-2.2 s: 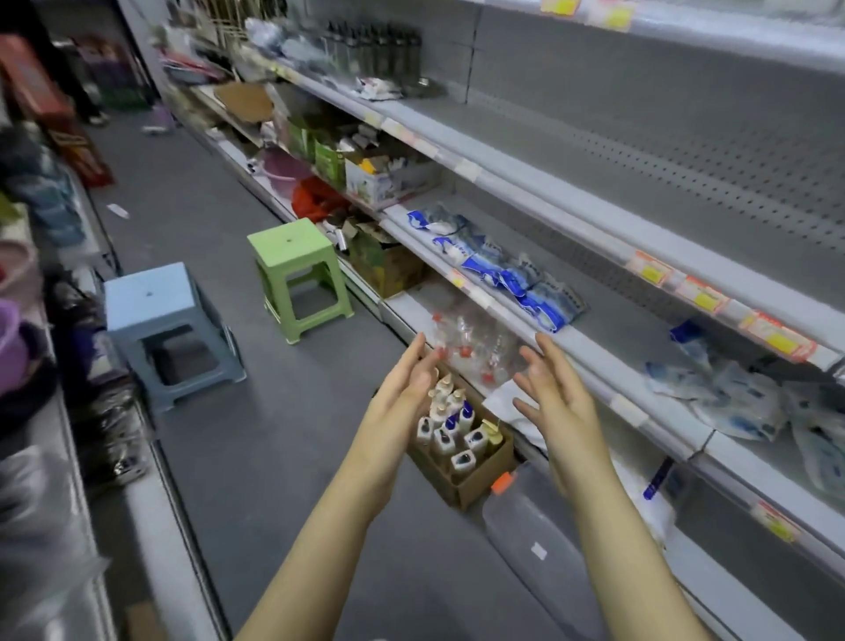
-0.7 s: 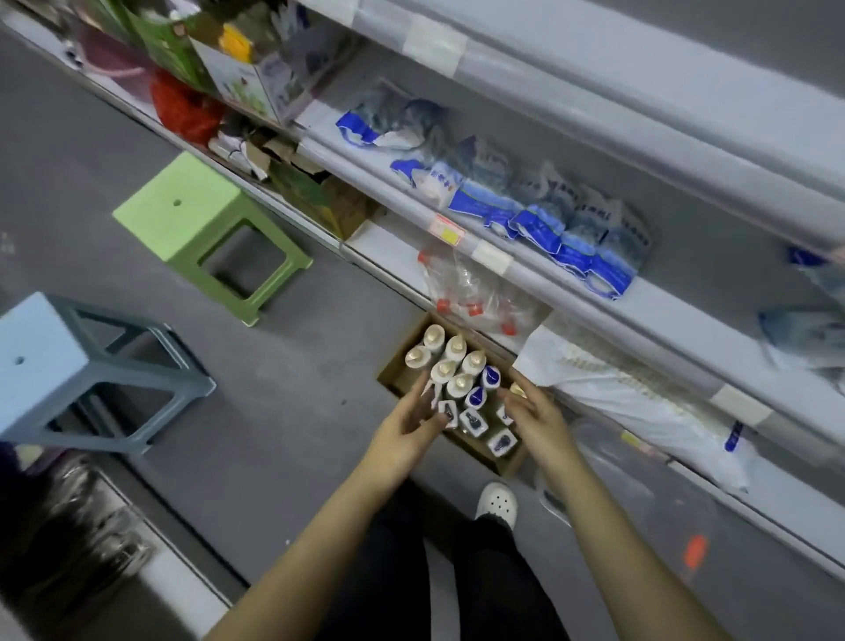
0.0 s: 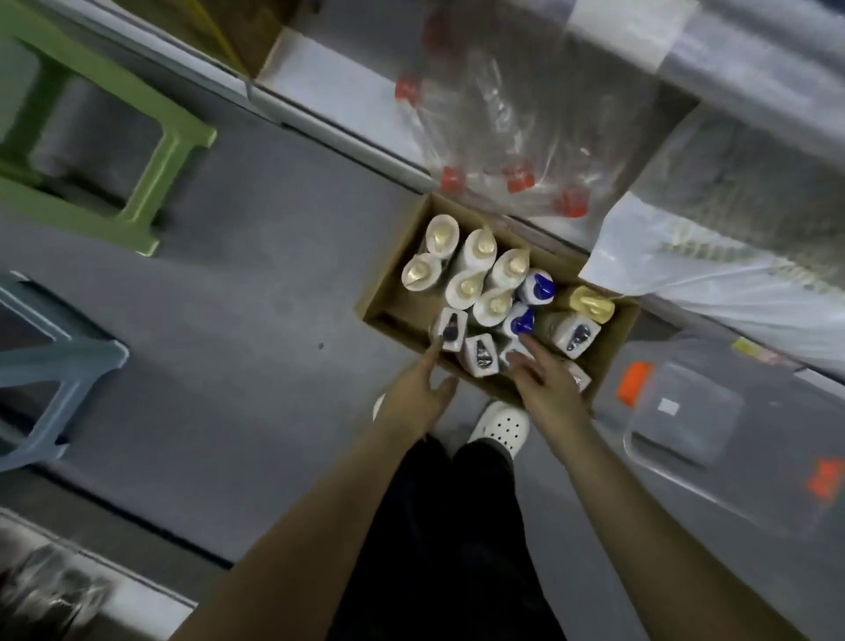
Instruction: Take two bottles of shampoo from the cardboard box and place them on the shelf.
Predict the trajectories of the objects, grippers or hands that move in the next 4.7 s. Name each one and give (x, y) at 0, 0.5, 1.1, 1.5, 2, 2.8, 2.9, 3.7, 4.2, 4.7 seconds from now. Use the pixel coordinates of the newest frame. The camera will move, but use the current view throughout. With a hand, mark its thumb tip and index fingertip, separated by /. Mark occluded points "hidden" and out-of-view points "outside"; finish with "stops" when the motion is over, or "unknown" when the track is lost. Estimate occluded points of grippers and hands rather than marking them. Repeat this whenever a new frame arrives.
yellow shampoo bottle with white cap: (450, 329) (450, 329) (452, 329) (444, 315) (444, 326) (456, 302) (452, 282) hidden hidden hidden
yellow shampoo bottle with white cap: (481, 354) (481, 354) (480, 355) (478, 349) (481, 345) (568, 321) (636, 315) hidden hidden hidden
left hand: (452, 377)/(440, 330) (457, 350)/(440, 323) (459, 346)/(435, 322) (445, 336)/(428, 306) (442, 342)/(422, 317) (455, 349)/(423, 286) (450, 374)/(398, 267) unknown
right hand: (511, 359)/(515, 333) (473, 362)/(483, 340) (462, 369)/(496, 334) (475, 359)/(495, 321) (476, 361)/(495, 331) (571, 363)/(624, 312) (711, 409)/(828, 298) unknown

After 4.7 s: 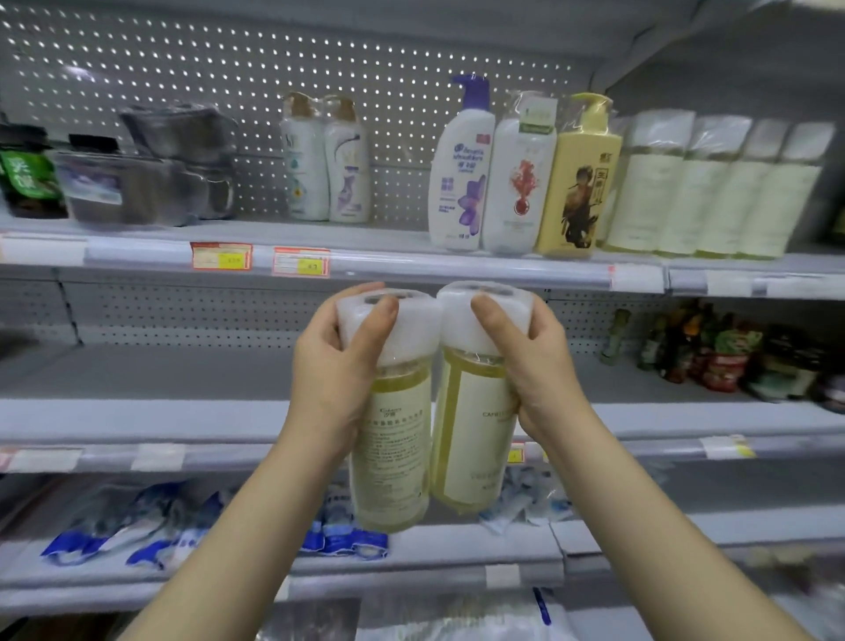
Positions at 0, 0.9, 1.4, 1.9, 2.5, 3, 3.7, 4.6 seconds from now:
yellow shampoo bottle with white cap: (391, 410) (816, 416) (795, 371) outside outside outside outside outside
yellow shampoo bottle with white cap: (475, 399) outside outside outside outside outside outside (840, 204)
left hand: (394, 302)/(386, 289) (835, 290)/(783, 282) (827, 264)/(789, 253) outside outside outside outside outside
right hand: (476, 303)/(479, 294) outside outside outside outside outside outside outside

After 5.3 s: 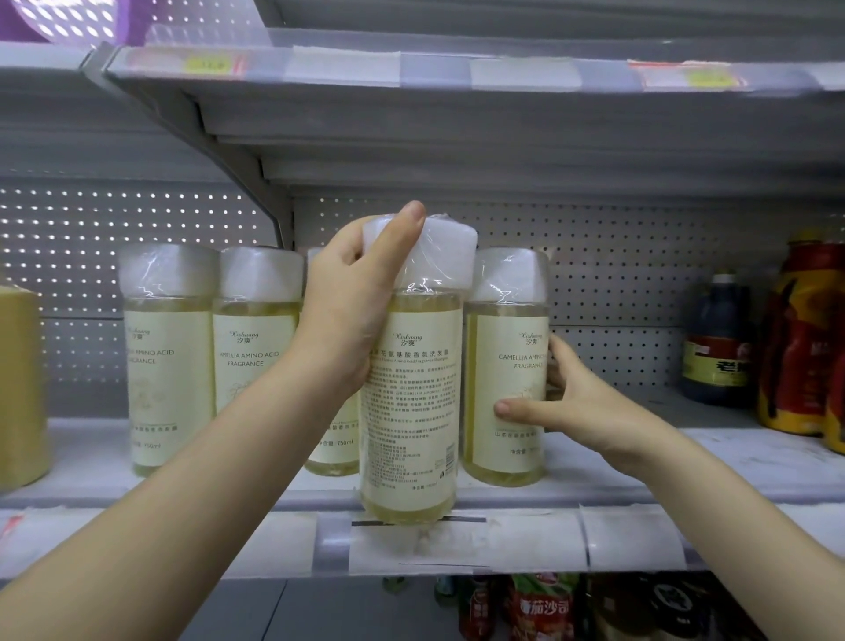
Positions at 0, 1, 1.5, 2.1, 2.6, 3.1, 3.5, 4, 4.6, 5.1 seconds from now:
yellow shampoo bottle with white cap: (413, 370) (412, 375) (413, 375) (413, 377) (412, 376) (413, 376) (413, 376) (414, 368) (413, 374) (434, 370)
yellow shampoo bottle with white cap: (506, 369) (494, 355) (493, 350) (486, 343) (479, 339) stops
left hand: (422, 210)/(414, 238) (437, 231)/(431, 238) (437, 241)/(436, 237) (437, 252)/(426, 236) (437, 252)/(423, 237) (435, 255)/(425, 237) (436, 256)/(428, 240) (438, 260)/(425, 238) (436, 256)/(423, 236) (462, 234)/(426, 222)
right hand: (494, 413)/(509, 339) (479, 408)/(499, 343) (476, 401)/(494, 347) (470, 390)/(488, 338) (446, 375)/(477, 329) (441, 369)/(464, 325) (440, 366)/(461, 339) unknown

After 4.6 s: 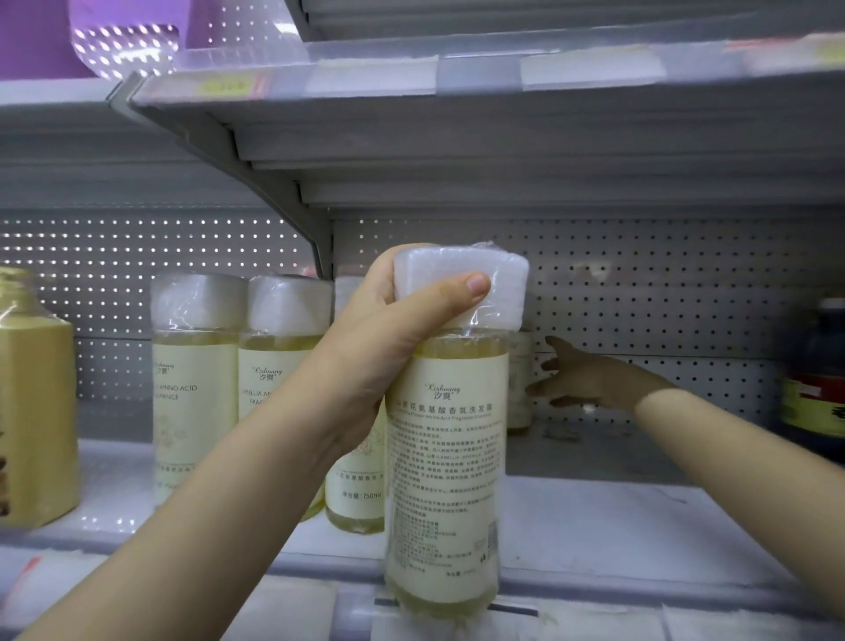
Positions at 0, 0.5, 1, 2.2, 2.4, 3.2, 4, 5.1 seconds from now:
yellow shampoo bottle with white cap: (449, 430) (489, 443) (654, 432) (592, 431) (602, 429) (608, 423) (601, 413) (568, 399)
left hand: (477, 289)/(462, 264) (510, 263)/(465, 248) (630, 216)/(562, 207) (616, 307)/(558, 274) (615, 333)/(574, 272) (603, 334)/(558, 291) (581, 321)/(569, 274) (501, 366)/(502, 264)
right hand: (523, 394)/(541, 338) (590, 416)/(560, 371) (618, 455)/(577, 384) (568, 459)/(581, 352) (592, 466)/(576, 360) (585, 435)/(593, 353) (567, 433)/(580, 374) (557, 420)/(561, 373)

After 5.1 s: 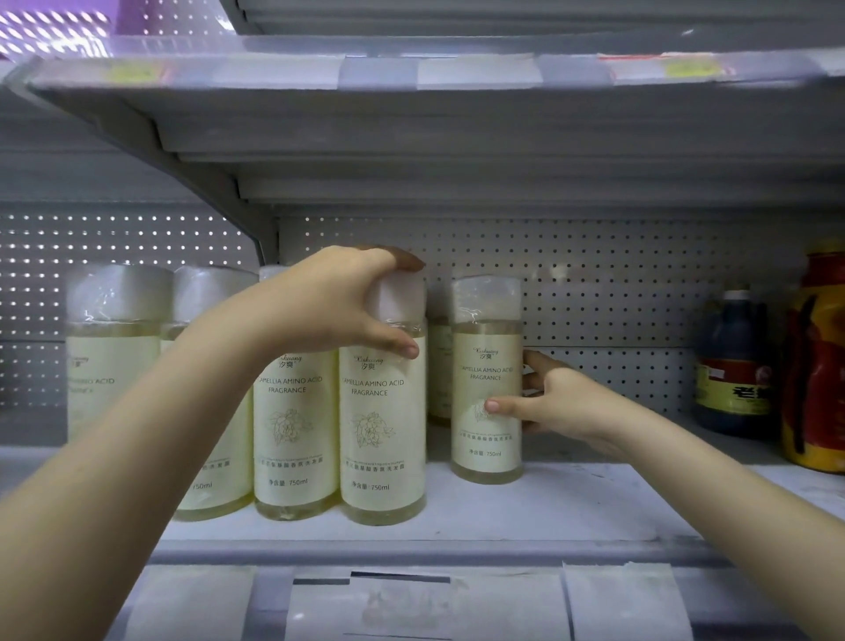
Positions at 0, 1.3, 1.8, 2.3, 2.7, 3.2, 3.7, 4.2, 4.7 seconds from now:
yellow shampoo bottle with white cap: (486, 381) (455, 364) (455, 364) (451, 373) (451, 373) hidden hidden hidden hidden
left hand: (420, 350)/(425, 255) (423, 347)/(428, 260) (424, 349)/(429, 263) (423, 349)/(417, 259) (327, 297)/(304, 218) outside/(10, 267) outside unknown
right hand: (482, 403)/(489, 361) (451, 386)/(457, 350) (451, 387)/(455, 354) (482, 350)/(500, 350) (433, 326)/(434, 314) (183, 334)/(161, 319) (108, 481)/(133, 413) unknown

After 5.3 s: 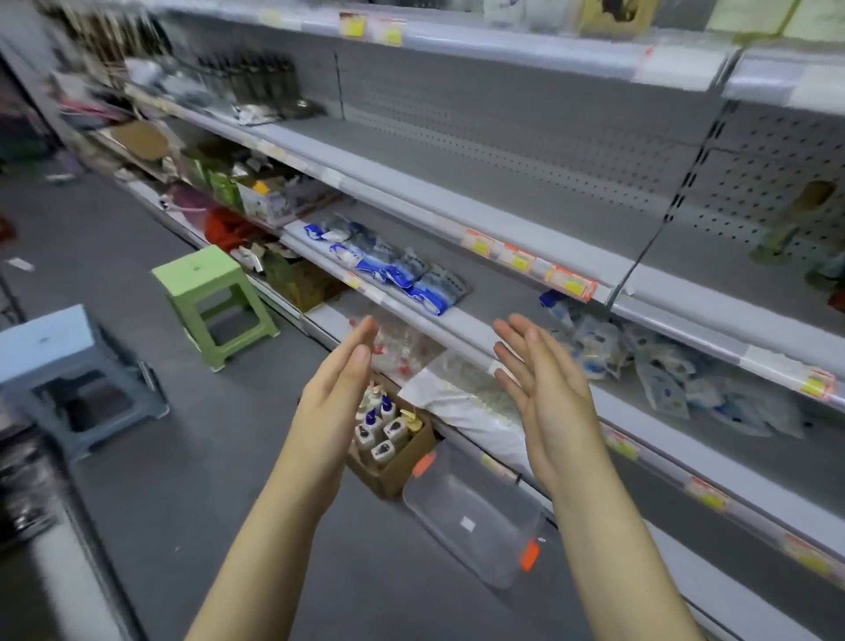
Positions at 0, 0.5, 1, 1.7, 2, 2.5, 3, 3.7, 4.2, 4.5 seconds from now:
left hand: (371, 347)/(377, 314) (124, 349)/(145, 319) (173, 315)/(189, 298) (270, 287)/(278, 284) (282, 297)/(291, 297) (302, 336)/(308, 338) (332, 383)/(336, 383) (351, 413)/(354, 409) (354, 430)/(361, 419) (353, 439)/(365, 426)
right hand: (527, 331)/(507, 315) (289, 312)/(283, 305) (297, 293)/(291, 289) (343, 287)/(341, 287) (347, 304)/(348, 304) (350, 350)/(365, 346) (362, 401)/(371, 399) (369, 435)/(380, 427) (375, 450)/(380, 436) (378, 456)/(379, 441)

